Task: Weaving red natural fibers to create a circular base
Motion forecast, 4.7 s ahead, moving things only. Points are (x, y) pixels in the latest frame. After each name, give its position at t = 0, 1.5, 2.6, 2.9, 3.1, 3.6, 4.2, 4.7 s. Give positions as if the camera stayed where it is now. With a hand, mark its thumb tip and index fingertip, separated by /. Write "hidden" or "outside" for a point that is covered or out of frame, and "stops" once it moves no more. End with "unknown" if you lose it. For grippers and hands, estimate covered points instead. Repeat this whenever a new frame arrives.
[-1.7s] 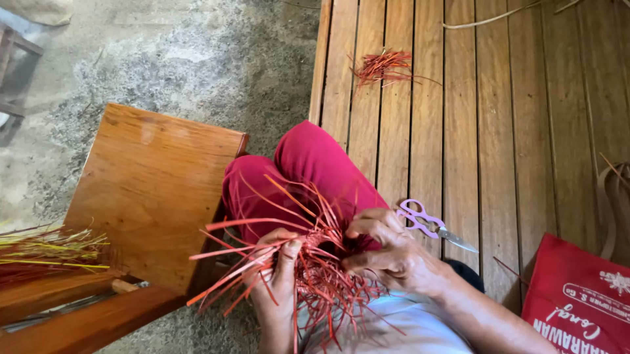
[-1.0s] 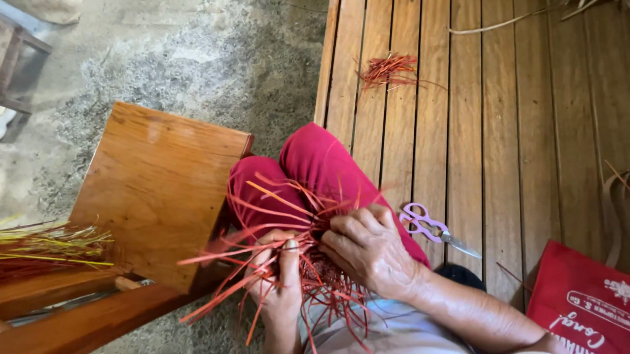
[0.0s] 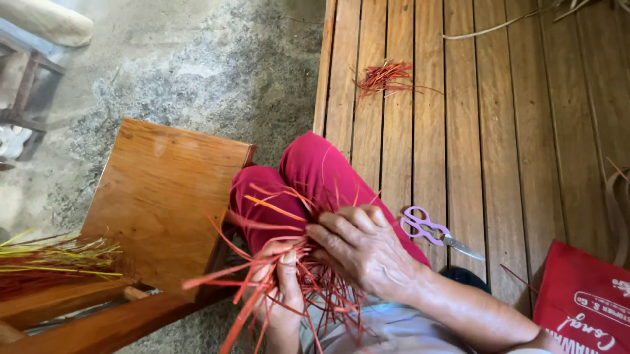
left hand: (290, 254)/(290, 249) (286, 239)/(288, 225) (302, 254)/(307, 246) (303, 253)/(310, 248) (300, 253)/(307, 248) (304, 254)/(310, 248) (305, 254)/(311, 247) (306, 255)/(313, 242)
right hand: (319, 254)/(309, 225) (319, 258)/(320, 249) (331, 251)/(324, 246) (317, 255)/(305, 237) (320, 258)/(314, 249) (334, 251)/(329, 249) (333, 255)/(328, 248) (330, 251)/(322, 235)

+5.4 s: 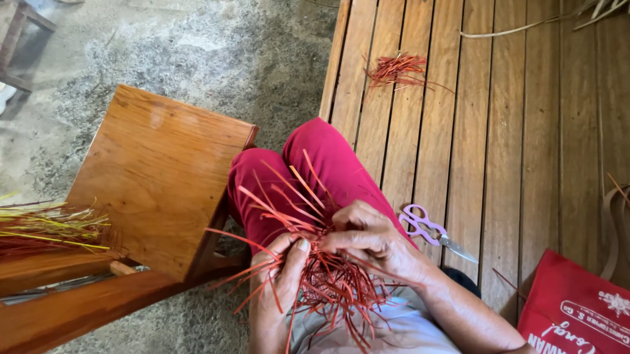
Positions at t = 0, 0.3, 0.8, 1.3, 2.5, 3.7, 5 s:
red woven fiber basket base: (322, 267) (323, 266) (316, 259) (307, 237) (328, 209) (295, 221) (313, 223)
left hand: (303, 246)/(314, 241) (305, 246)/(309, 239) (286, 228)/(287, 197) (187, 207)/(173, 190) (211, 279)/(191, 276) (191, 258)/(162, 252) (230, 241)/(221, 239)
right hand: (336, 251)/(324, 247) (336, 248)/(330, 242) (326, 241)/(311, 226) (325, 214)/(321, 209) (345, 185)/(342, 175) (340, 205)/(335, 190) (340, 206)/(335, 208)

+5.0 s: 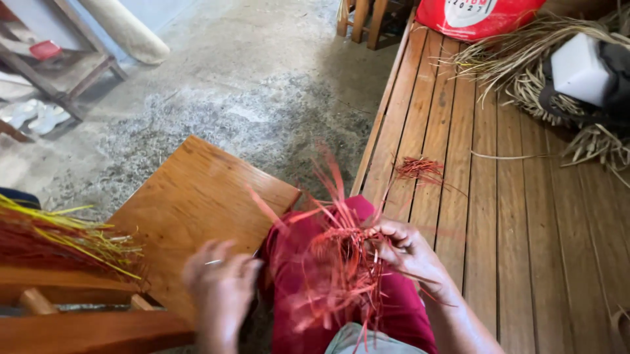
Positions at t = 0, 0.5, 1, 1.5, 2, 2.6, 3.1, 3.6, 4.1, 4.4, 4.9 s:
red woven fiber basket base: (345, 258) (350, 277) (355, 280) (356, 274) (360, 263) (335, 285) (320, 282) (322, 275) (321, 277) (321, 278) (321, 283)
left hand: (255, 265)/(247, 261) (342, 264)/(320, 242) (339, 269)/(340, 261) (334, 261)/(337, 254) (335, 261)/(340, 258) (304, 269)/(307, 265) (288, 268)/(290, 262) (311, 270)/(307, 261) (303, 265)/(304, 249) (307, 263)/(309, 258) (303, 265)/(305, 264)
right hand: (370, 245)/(366, 247) (363, 258)/(360, 257) (368, 266)/(356, 260) (360, 250)/(371, 216) (363, 303)/(361, 277) (348, 308)/(345, 287) (364, 310)/(350, 295) (348, 297)/(337, 281) (332, 274)/(332, 263) stops

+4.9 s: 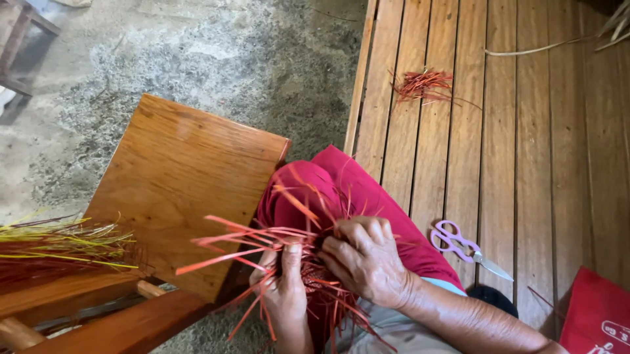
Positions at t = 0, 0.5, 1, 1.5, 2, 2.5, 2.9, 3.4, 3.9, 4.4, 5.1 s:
left hand: (293, 247)/(296, 243) (294, 246)/(295, 243) (292, 247)/(297, 239) (289, 249)/(298, 247) (299, 251)/(301, 241) (285, 248)/(283, 240) (286, 245)/(282, 236) (285, 248)/(276, 236) (293, 250)/(298, 253) (281, 249)/(290, 244) (292, 249)/(294, 245)
right hand: (324, 257)/(324, 241) (345, 253)/(341, 236) (322, 258)/(321, 244) (324, 267)/(320, 258) (328, 260)/(316, 237) (327, 271)/(311, 252) (332, 252)/(323, 233) (327, 250)/(327, 230) (324, 247)/(321, 232) (333, 260)/(328, 246) (330, 246)/(327, 231)

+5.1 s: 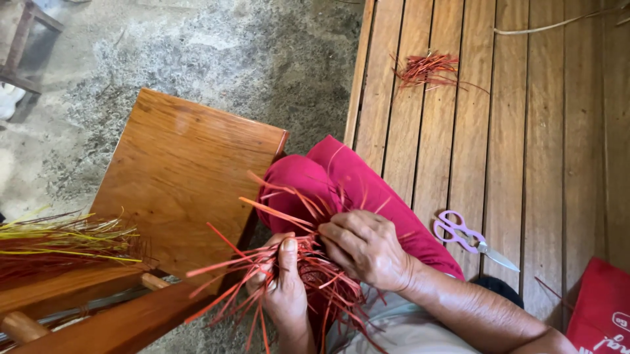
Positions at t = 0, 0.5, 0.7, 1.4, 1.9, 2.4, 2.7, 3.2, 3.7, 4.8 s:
red woven fiber basket base: (313, 262) (318, 260) (317, 264) (312, 266) (312, 268) (313, 267) (317, 269) (319, 271) (328, 261) (319, 270)
left hand: (290, 244)/(291, 239) (296, 250)/(291, 229) (295, 252)/(296, 247) (291, 252)/(299, 250) (293, 257)/(298, 241) (300, 254)/(289, 248) (308, 262)/(273, 227) (310, 263)/(303, 252) (301, 260)/(297, 252) (292, 248)/(298, 241)
right hand: (326, 241)/(322, 226) (334, 234)/(332, 224) (339, 234)/(327, 218) (322, 251)/(306, 237) (322, 246)/(304, 238) (326, 253)/(301, 245) (324, 258)/(301, 253) (311, 250)/(306, 242) (305, 183)/(308, 168) (320, 248)/(314, 243)

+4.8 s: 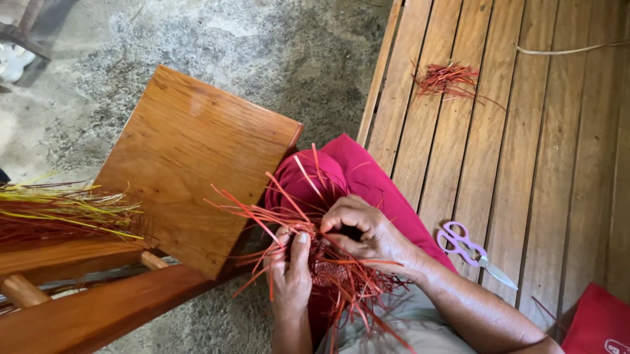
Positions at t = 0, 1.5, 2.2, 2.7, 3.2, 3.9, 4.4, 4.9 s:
left hand: (302, 238)/(308, 232) (306, 244)/(312, 239) (308, 243)/(308, 236) (311, 242)/(306, 235) (310, 243)/(296, 234) (317, 246)/(315, 237) (310, 243)/(315, 233) (308, 233)/(314, 229)
right hand: (332, 240)/(328, 234) (318, 231)/(322, 230) (326, 232)/(324, 229) (333, 242)/(317, 238) (339, 258)/(331, 250) (358, 267)/(335, 258) (338, 256)/(324, 239) (350, 265)/(322, 252)

